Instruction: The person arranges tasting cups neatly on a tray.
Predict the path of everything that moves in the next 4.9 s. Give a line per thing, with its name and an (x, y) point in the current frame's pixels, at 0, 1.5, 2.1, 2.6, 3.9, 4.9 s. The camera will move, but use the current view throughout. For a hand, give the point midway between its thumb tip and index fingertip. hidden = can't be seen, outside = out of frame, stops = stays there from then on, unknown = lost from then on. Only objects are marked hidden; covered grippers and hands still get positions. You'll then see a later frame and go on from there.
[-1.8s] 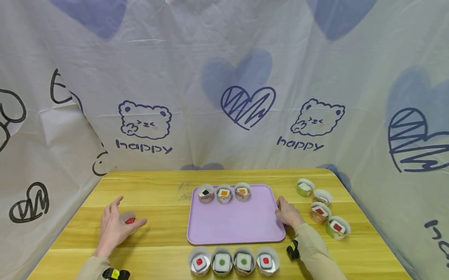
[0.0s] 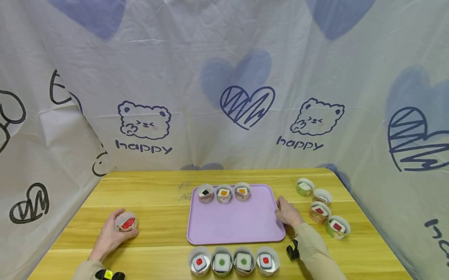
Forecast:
paper cup with red roe sushi: (127, 223) (133, 220) (146, 216) (158, 213) (207, 199) (227, 192)
left hand: (135, 215) (139, 212) (151, 209) (163, 207) (210, 194) (230, 188)

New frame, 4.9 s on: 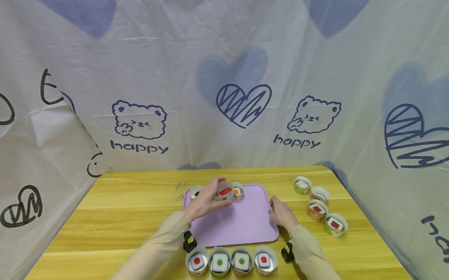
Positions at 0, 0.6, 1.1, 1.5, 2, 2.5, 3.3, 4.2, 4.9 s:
paper cup with red roe sushi: (224, 191) (239, 186) (249, 186) (254, 185) (258, 186) (257, 190) stops
left hand: (227, 187) (240, 181) (250, 183) (254, 182) (257, 181) (254, 185) (251, 186) (231, 188) (203, 195)

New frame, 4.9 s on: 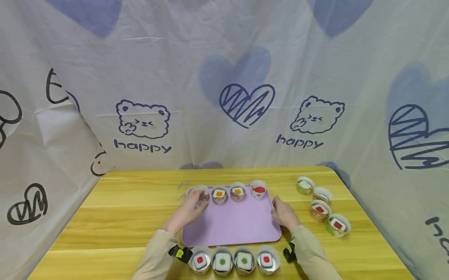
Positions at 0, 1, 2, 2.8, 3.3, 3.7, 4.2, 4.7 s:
left hand: (206, 195) (186, 212) (185, 218) stops
right hand: (269, 205) (268, 205) (271, 200) (292, 180) (293, 182) stops

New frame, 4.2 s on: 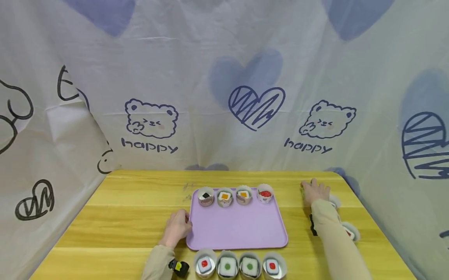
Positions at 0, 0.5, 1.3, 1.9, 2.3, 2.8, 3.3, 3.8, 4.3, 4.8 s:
green paper cup with white sushi: (309, 190) (308, 190) (308, 186) (309, 182) (306, 179) (299, 177) (292, 176) (286, 176) (278, 177) (266, 180)
right hand: (298, 189) (298, 188) (302, 183) (303, 179) (299, 177) (292, 176) (285, 174) (281, 175) (272, 175) (260, 178)

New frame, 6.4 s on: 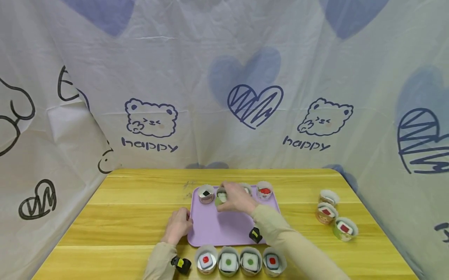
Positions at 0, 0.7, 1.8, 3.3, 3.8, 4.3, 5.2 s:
green paper cup with white sushi: (222, 198) (208, 202) (204, 207) stops
right hand: (218, 198) (206, 202) (201, 205) (203, 206) (203, 205) stops

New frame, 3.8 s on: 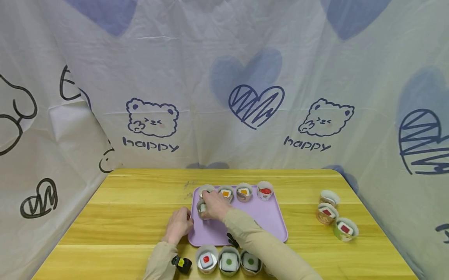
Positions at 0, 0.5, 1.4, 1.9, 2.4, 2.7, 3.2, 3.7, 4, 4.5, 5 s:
right hand: (203, 204) (204, 204) (207, 204) (226, 200) (258, 192) (286, 183) (314, 181) (316, 185) (317, 188) (318, 193) (319, 193)

